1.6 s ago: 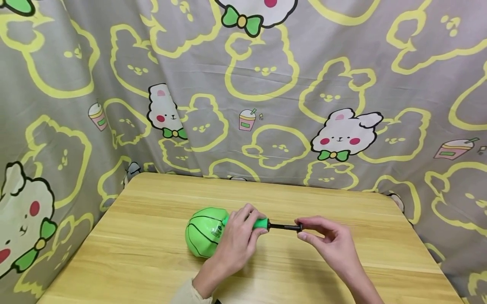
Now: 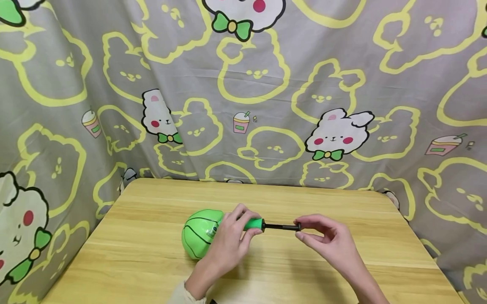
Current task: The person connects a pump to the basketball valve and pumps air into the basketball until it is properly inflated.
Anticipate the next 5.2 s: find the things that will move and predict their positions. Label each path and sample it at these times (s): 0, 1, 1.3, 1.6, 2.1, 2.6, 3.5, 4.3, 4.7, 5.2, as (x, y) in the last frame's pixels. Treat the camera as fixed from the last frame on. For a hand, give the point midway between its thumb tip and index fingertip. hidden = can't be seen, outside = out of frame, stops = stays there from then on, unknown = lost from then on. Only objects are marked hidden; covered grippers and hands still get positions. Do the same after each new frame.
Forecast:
left hand: (263, 227) (263, 227) (264, 228) (266, 231) (269, 235) (270, 234) (261, 227) (265, 230) (268, 233) (270, 235)
right hand: (299, 230) (307, 229) (296, 231) (288, 232) (279, 236) (285, 236) (312, 231) (301, 232) (288, 234) (280, 237)

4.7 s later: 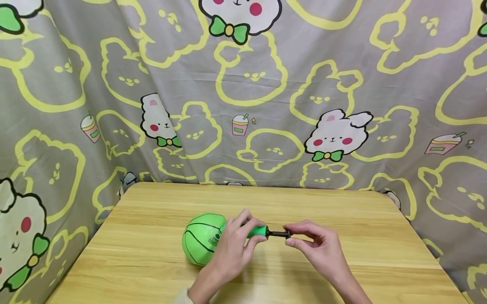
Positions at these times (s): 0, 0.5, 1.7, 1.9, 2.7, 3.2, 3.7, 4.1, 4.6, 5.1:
green and black hand pump: (259, 231) (261, 234) (251, 225) (252, 226) (257, 230) (260, 233) (264, 236) (262, 233) (257, 229) (253, 226)
left hand: (268, 235) (270, 238) (259, 229) (260, 229) (265, 233) (268, 238) (272, 240) (270, 238) (264, 232) (260, 228)
right hand: (288, 236) (280, 239) (309, 231) (312, 232) (303, 236) (288, 238) (283, 241) (287, 240) (300, 235) (313, 232)

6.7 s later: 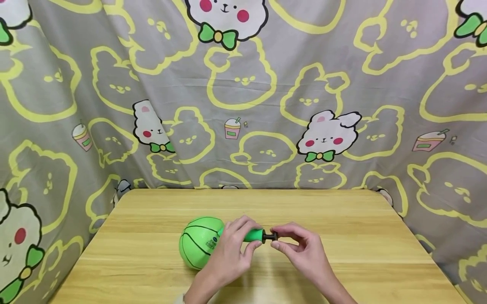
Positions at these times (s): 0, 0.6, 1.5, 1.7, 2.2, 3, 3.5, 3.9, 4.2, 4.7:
green and black hand pump: (256, 236) (256, 234) (246, 227) (246, 228) (250, 232) (258, 238) (258, 237) (251, 233) (246, 228) (245, 228)
left hand: (264, 239) (263, 237) (254, 231) (253, 231) (258, 236) (266, 242) (265, 240) (259, 236) (254, 231) (253, 231)
right hand: (274, 240) (284, 239) (305, 232) (303, 234) (286, 238) (273, 244) (277, 243) (288, 240) (299, 236) (301, 234)

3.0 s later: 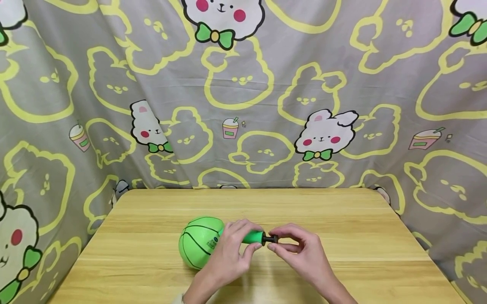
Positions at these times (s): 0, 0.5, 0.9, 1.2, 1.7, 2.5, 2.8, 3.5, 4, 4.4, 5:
green and black hand pump: (256, 237) (256, 235) (249, 232) (244, 227) (243, 227) (248, 232) (252, 235) (256, 236) (248, 231) (241, 225) (240, 226)
left hand: (264, 241) (263, 239) (257, 235) (252, 230) (250, 230) (255, 236) (260, 239) (264, 240) (256, 234) (249, 229) (248, 228)
right hand: (271, 243) (275, 242) (286, 238) (296, 234) (299, 233) (281, 238) (275, 241) (272, 243) (282, 237) (294, 232) (295, 233)

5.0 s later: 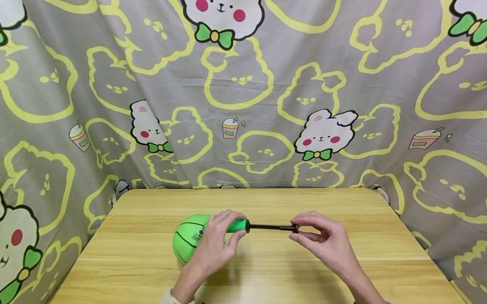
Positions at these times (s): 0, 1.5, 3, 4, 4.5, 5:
green and black hand pump: (240, 225) (256, 237) (240, 224) (251, 231) (254, 234) (250, 231)
left hand: (248, 228) (264, 240) (247, 227) (258, 236) (262, 239) (258, 235)
right hand: (294, 233) (272, 242) (294, 228) (273, 237) (269, 240) (277, 238)

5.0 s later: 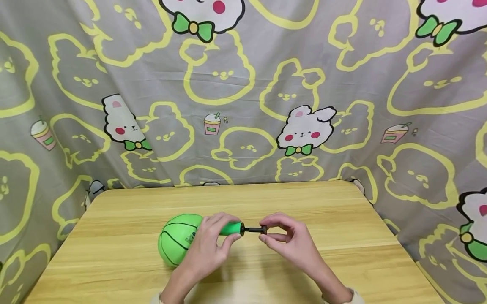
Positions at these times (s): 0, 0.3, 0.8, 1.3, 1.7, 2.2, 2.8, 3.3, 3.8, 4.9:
green and black hand pump: (234, 228) (229, 225) (224, 221) (226, 223) (232, 226) (237, 231) (236, 229) (226, 223) (224, 222) (239, 232)
left hand: (242, 232) (236, 228) (231, 223) (234, 226) (239, 230) (245, 234) (243, 232) (233, 225) (232, 224) (248, 236)
right hand: (261, 233) (268, 229) (278, 223) (269, 226) (260, 231) (253, 236) (257, 234) (273, 226) (278, 225) (255, 236)

